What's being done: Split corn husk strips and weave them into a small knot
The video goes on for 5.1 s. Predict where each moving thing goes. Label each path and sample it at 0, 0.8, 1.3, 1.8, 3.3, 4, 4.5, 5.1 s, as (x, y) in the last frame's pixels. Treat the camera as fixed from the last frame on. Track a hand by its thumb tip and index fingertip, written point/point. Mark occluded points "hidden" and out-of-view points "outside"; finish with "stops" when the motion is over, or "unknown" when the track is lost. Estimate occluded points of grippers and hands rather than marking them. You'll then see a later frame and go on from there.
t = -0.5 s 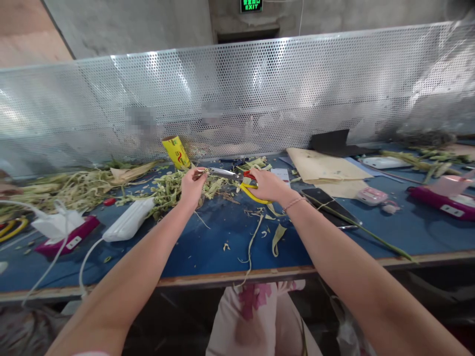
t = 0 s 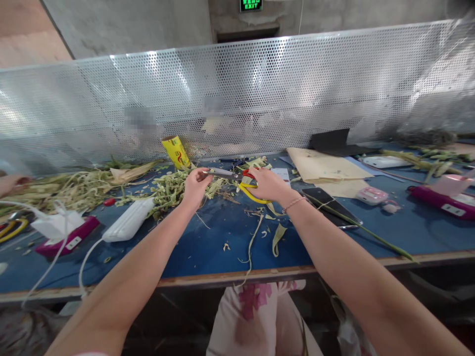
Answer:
red and yellow handled scissors: (243, 181) (242, 181) (257, 168) (256, 169) (243, 175) stops
small woven corn husk knot: (206, 174) (207, 175) (210, 177) (230, 189) (211, 176) (211, 179) (214, 183) (214, 184)
left hand: (212, 176)/(209, 171) (214, 177)/(209, 172) (215, 176)/(210, 174) (230, 189)/(228, 185) (215, 175)/(209, 170) (208, 176)/(205, 172) (213, 179)/(211, 176) (214, 180)/(212, 176)
right hand: (246, 187)/(249, 178) (247, 185)/(252, 183) (260, 152)/(253, 175) (261, 151)/(250, 176) (243, 181)/(249, 179) (245, 184)/(249, 174) stops

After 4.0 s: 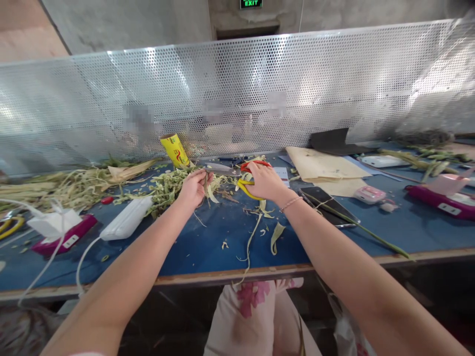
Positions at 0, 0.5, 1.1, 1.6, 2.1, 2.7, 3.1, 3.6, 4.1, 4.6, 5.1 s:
red and yellow handled scissors: (240, 175) (239, 176) (239, 176) (239, 176) (246, 173) (242, 179) (239, 183) (235, 185) (234, 185) (234, 184) (236, 182)
small woven corn husk knot: (209, 178) (213, 181) (213, 182) (213, 181) (205, 170) (200, 167) (204, 168) (205, 169) (205, 168) (205, 168) (199, 165)
left hand: (206, 175)/(204, 170) (212, 177)/(210, 174) (213, 179)/(211, 175) (214, 178)/(212, 176) (208, 174)/(202, 169) (206, 170)/(197, 166) (210, 170)/(201, 169) (211, 169)/(202, 171) (207, 166)/(201, 171) (206, 166)/(200, 171) (199, 163)/(193, 166)
right hand: (244, 183)/(248, 173) (244, 184)/(246, 173) (245, 184)/(244, 173) (245, 182)/(244, 176) (249, 179)/(252, 171) (241, 183)/(245, 181) (236, 187)/(242, 186) (230, 189)/(236, 190) (229, 189)/(236, 191) (228, 188)/(235, 191) (233, 186)/(239, 187)

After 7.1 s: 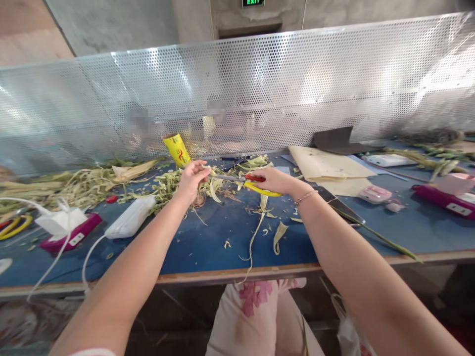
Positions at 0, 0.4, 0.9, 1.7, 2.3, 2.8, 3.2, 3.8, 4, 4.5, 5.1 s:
red and yellow handled scissors: (249, 183) (250, 182) (254, 190) (241, 180) (242, 181) (251, 192) (254, 199) stops
small woven corn husk knot: (209, 169) (205, 168) (211, 167) (207, 167) (205, 167) (223, 176) (231, 179) stops
left hand: (211, 170)/(205, 164) (205, 166)/(198, 164) (212, 170)/(206, 165) (211, 172)/(203, 164) (211, 169)/(203, 168) (228, 180)/(222, 175) (234, 186)/(229, 179) (231, 179)/(230, 179) (231, 179)/(231, 181) (229, 178)/(228, 178) (229, 178)/(227, 179)
right hand: (253, 185)/(258, 186) (254, 183)/(260, 183) (256, 190)/(260, 187) (238, 183)/(245, 183) (240, 183)/(245, 183) (252, 192)/(255, 189) (236, 179)/(234, 181) (236, 179)/(236, 182) (237, 180)/(235, 183) (235, 180)/(236, 182) (236, 177)/(236, 177)

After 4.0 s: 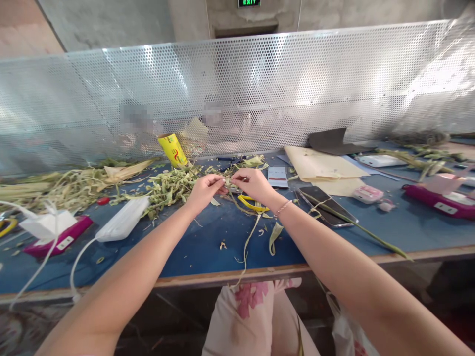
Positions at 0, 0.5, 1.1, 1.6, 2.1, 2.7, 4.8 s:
left hand: (226, 180)/(226, 182) (225, 179)/(224, 179) (225, 178)/(223, 180) (229, 181)/(225, 180) (227, 179)/(223, 181) (226, 177)/(220, 177) (174, 173)/(167, 167)
right hand: (232, 181)/(231, 184) (231, 181)/(231, 183) (231, 178)/(232, 178) (231, 179)/(232, 180) (231, 180)/(229, 182) (233, 176)/(231, 174) (243, 197)/(242, 193)

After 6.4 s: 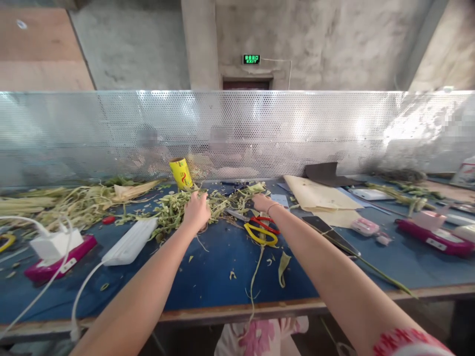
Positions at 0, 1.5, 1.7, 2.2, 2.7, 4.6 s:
long pale green corn husk: (255, 189) hidden (246, 187) (231, 197) (236, 224) (224, 209)
left hand: (206, 206)/(207, 195) (184, 196)/(181, 193) (186, 195)/(182, 191) (210, 190)/(210, 194) (242, 214)/(241, 211) (222, 201)/(218, 199)

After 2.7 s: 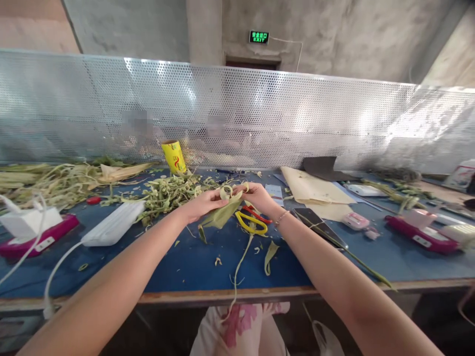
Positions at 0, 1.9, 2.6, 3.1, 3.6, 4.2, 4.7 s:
long pale green corn husk: (224, 212) (214, 196) (233, 214) (223, 215) (225, 219) (232, 223) (222, 228)
left hand: (231, 202)/(231, 199) (213, 188)/(208, 186) (227, 192)/(225, 189) (229, 197)/(225, 201) (227, 191)/(224, 193) (231, 194)/(229, 199) (225, 192)/(223, 200)
right hand: (236, 196)/(235, 197) (270, 169)/(265, 170) (239, 187)/(239, 184) (234, 192)/(233, 188) (229, 195)/(232, 192) (232, 194)/(228, 196) (230, 198)/(227, 200)

